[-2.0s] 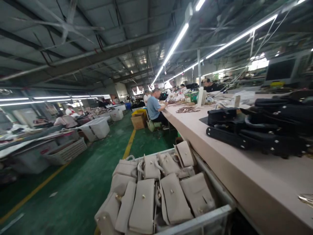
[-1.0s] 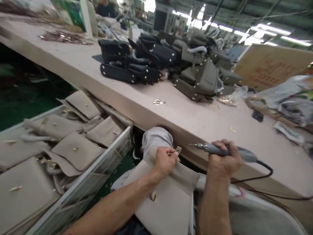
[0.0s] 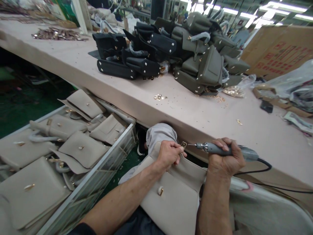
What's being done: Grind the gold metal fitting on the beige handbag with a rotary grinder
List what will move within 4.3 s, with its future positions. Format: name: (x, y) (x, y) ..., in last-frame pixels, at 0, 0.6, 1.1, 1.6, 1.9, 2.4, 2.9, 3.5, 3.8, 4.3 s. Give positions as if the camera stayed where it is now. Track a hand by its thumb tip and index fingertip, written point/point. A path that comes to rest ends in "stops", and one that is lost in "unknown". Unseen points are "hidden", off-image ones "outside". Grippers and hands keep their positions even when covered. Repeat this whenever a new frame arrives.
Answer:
gray corded rotary grinder: (227, 151) (225, 154) (223, 154) (226, 155) (228, 152) (211, 136) (198, 130) (257, 147) (258, 158) (262, 160)
left hand: (184, 148)/(181, 151) (181, 152)/(185, 152) (182, 152)/(186, 153) (182, 152)/(186, 153) (182, 152)/(186, 154) (181, 154)/(187, 155) (180, 155)/(186, 156) (189, 150)/(187, 147) (188, 148)/(187, 150) (187, 147)/(187, 149)
right hand: (232, 145)/(234, 147) (228, 147)/(229, 150) (223, 147)/(225, 150) (222, 147)/(224, 150) (218, 142)/(219, 145) (192, 132)/(197, 133) (181, 133)/(185, 133) (255, 144)/(258, 138) (257, 156)/(260, 149) (260, 157)/(263, 153)

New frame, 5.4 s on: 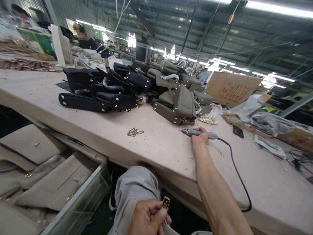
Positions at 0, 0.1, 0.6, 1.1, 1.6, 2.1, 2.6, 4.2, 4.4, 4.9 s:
gray corded rotary grinder: (201, 134) (202, 134) (201, 133) (200, 133) (201, 133) (202, 133) (202, 133) (212, 147) (213, 155) (210, 157)
beige handbag with gold fitting: (134, 225) (134, 222) (138, 219) (136, 223) (136, 227) (135, 228) (135, 229) outside outside outside
left hand: (170, 207)/(168, 220) (170, 205)/(168, 218) (174, 204)/(172, 217) (174, 205)/(173, 217) (172, 205)/(172, 221) (172, 206)/(171, 221) (172, 205)/(171, 221) (170, 211)/(170, 225) (170, 215)/(169, 229) (169, 214)/(170, 227)
right hand: (200, 127)/(204, 130) (199, 128)/(203, 130) (200, 126)/(203, 130) (199, 127)/(203, 131) (200, 127)/(203, 130) (200, 128)/(204, 130) (203, 127)/(204, 130) (215, 140)/(216, 142) (213, 146)/(216, 149) (210, 147)/(215, 152)

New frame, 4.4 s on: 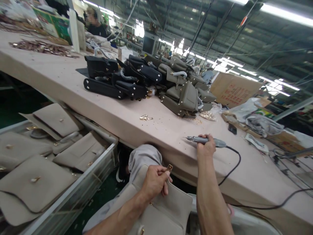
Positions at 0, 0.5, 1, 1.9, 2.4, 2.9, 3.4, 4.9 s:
gray corded rotary grinder: (207, 141) (205, 143) (205, 143) (203, 163) (204, 163) (207, 165) (209, 166) (211, 167)
beige handbag with gold fitting: (154, 213) (154, 215) (154, 215) (156, 233) stops
right hand: (208, 135)/(211, 137) (206, 135)/(209, 139) (206, 135)/(208, 139) (205, 156)/(207, 157) (204, 157)/(205, 157) (203, 159)/(206, 158) stops

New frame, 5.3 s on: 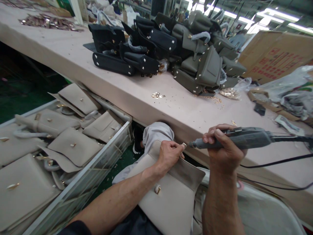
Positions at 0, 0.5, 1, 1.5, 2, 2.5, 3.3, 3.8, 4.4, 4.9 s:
gray corded rotary grinder: (232, 139) (226, 136) (223, 133) (219, 132) (215, 130) (260, 136) (245, 141) (243, 139) (234, 138) (228, 136)
beige handbag with gold fitting: (167, 191) (167, 192) (166, 192) (166, 193) (165, 195) (168, 196) (167, 197) (167, 198) (167, 195) (167, 195)
left hand: (183, 146)/(184, 155) (183, 148)/(184, 154) (183, 149)/(184, 153) (184, 150)/(184, 155) (183, 150)/(184, 156) (187, 150)/(186, 148) (185, 150)/(185, 154) (184, 150)/(185, 154) (184, 149)/(183, 150) (183, 148)/(182, 150)
right hand: (218, 132)/(220, 131) (207, 129)/(211, 128) (202, 126)/(206, 126) (198, 128)/(202, 127) (193, 128)/(197, 127) (234, 130)/(236, 127) (219, 133)/(222, 131) (216, 133)/(220, 131) (212, 128)/(217, 129) (203, 129)/(209, 129)

